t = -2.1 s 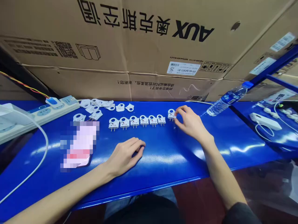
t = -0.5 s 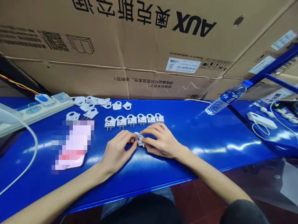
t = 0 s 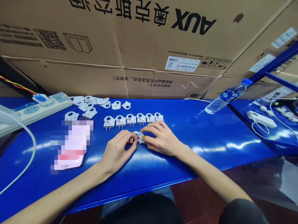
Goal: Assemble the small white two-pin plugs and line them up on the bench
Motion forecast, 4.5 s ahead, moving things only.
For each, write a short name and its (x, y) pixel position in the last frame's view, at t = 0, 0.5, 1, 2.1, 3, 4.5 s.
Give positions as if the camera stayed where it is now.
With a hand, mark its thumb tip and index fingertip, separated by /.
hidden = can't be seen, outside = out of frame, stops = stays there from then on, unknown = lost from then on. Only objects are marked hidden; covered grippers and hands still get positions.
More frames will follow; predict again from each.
white two-pin plug with ring top: (140, 137) (165, 112) (167, 117) stops
white two-pin plug with ring top: (159, 117) (159, 117) (159, 117) (140, 133) hidden (159, 117)
white two-pin plug with ring top: (150, 118) (150, 118) (150, 118) (150, 118) (150, 118) (141, 130)
left hand: (136, 140)/(136, 140) (136, 140)/(137, 142) (134, 138)/(134, 140) (136, 139)/(137, 135) (136, 139)/(137, 140) (135, 138)/(136, 133)
right hand: (146, 140)/(143, 139) (169, 116)/(168, 113) (173, 121)/(170, 117) (148, 137)/(143, 136) (155, 127)/(152, 125) (150, 133)/(147, 132)

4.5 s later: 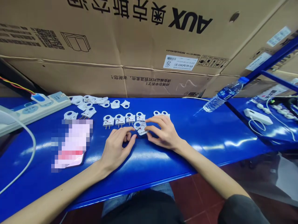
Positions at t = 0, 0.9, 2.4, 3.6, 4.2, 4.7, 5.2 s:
white two-pin plug with ring top: (140, 128) (150, 116) stops
white two-pin plug with ring top: (141, 116) (141, 116) (138, 127) (141, 118) (140, 115) stops
white two-pin plug with ring top: (130, 118) (130, 118) (130, 118) (130, 118) (129, 118) (130, 119) (133, 125)
left hand: (135, 135)/(135, 131) (136, 136)/(136, 138) (134, 135)/(135, 132) (134, 137)/(135, 137) (134, 138)/(135, 137) (133, 134)/(133, 133) (129, 129)/(130, 128)
right hand: (149, 130)/(146, 130) (155, 120)/(153, 119) (147, 130)/(143, 130) (145, 123)/(143, 123) (136, 125)/(130, 119) (136, 124)/(132, 121) (142, 130)/(135, 129)

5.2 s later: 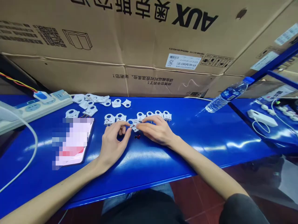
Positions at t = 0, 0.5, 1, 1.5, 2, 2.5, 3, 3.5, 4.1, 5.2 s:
white two-pin plug with ring top: (134, 124) (133, 121) (133, 119) stops
white two-pin plug with ring top: (121, 118) (121, 118) (121, 118) (121, 119) (123, 119) (130, 124) (133, 125) (136, 120) (136, 121) (123, 119)
left hand: (130, 128)/(130, 127) (132, 130)/(131, 132) (136, 135)/(136, 137) (123, 125)/(122, 122) (123, 125)/(121, 122) (131, 130)/(131, 127) (129, 127)/(129, 126) (134, 132)/(134, 132) (133, 131)/(132, 133) (121, 122)/(120, 120)
right hand: (143, 129)/(136, 129) (140, 125)/(136, 126) (138, 124)/(134, 124) (139, 124)/(134, 123) (140, 124)/(135, 121) (137, 128)/(134, 125) (139, 127)/(137, 127) (142, 123)/(140, 122) stops

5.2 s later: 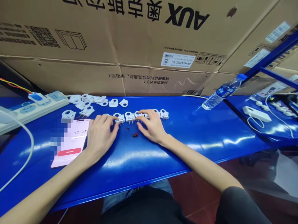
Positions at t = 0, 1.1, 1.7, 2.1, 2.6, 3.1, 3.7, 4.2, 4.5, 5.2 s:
white two-pin plug with ring top: (106, 116) (111, 114) (129, 125) (130, 125) (130, 125) (133, 116) (133, 117) (130, 121) (113, 116) (111, 120)
left hand: (118, 122)/(117, 120) (113, 119)/(111, 118) (128, 129)/(128, 127) (124, 125)/(123, 122) (125, 126)/(125, 126) (128, 130)/(129, 130) (132, 134)/(134, 133) (126, 127)/(126, 124) (115, 121)/(114, 119) (117, 124)/(116, 119)
right hand: (138, 122)/(136, 120) (137, 124)/(135, 118) (134, 129)/(132, 125) (136, 127)/(133, 124) (137, 127)/(132, 126) (140, 120)/(138, 119) (139, 121)/(137, 119) (135, 126)/(133, 123) (145, 115)/(145, 109) (150, 114)/(155, 113)

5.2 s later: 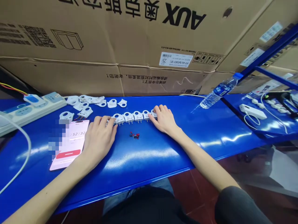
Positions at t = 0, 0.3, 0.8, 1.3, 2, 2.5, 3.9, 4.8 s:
white two-pin plug with ring top: (110, 121) (109, 120) (106, 120) (105, 120) (102, 120) stops
left hand: (116, 124)/(115, 119) (115, 124)/(115, 120) (114, 123)/(114, 121) (121, 123)/(120, 116) (123, 123)/(124, 119) (120, 124)/(117, 117) (128, 128)/(130, 120) (113, 124)/(114, 119)
right hand: (149, 114)/(154, 113) (148, 114)/(153, 114) (144, 119)/(151, 117) (144, 118)/(148, 117) (144, 117)/(149, 117) (141, 120)/(144, 113) (142, 122)/(146, 117) (152, 119)/(154, 117)

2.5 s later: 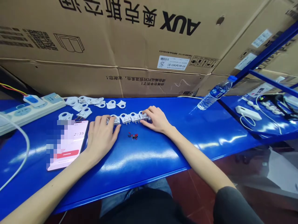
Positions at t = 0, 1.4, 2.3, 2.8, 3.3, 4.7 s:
left hand: (119, 124)/(116, 118) (126, 129)/(129, 121) (112, 124)/(113, 119) (110, 124)/(113, 119) (110, 123)/(111, 118) (131, 133)/(134, 121)
right hand: (140, 121)/(142, 114) (141, 123)/(145, 118) (150, 120)/(153, 118) (151, 118)/(151, 115) (162, 119)/(155, 114) (156, 119)/(154, 117)

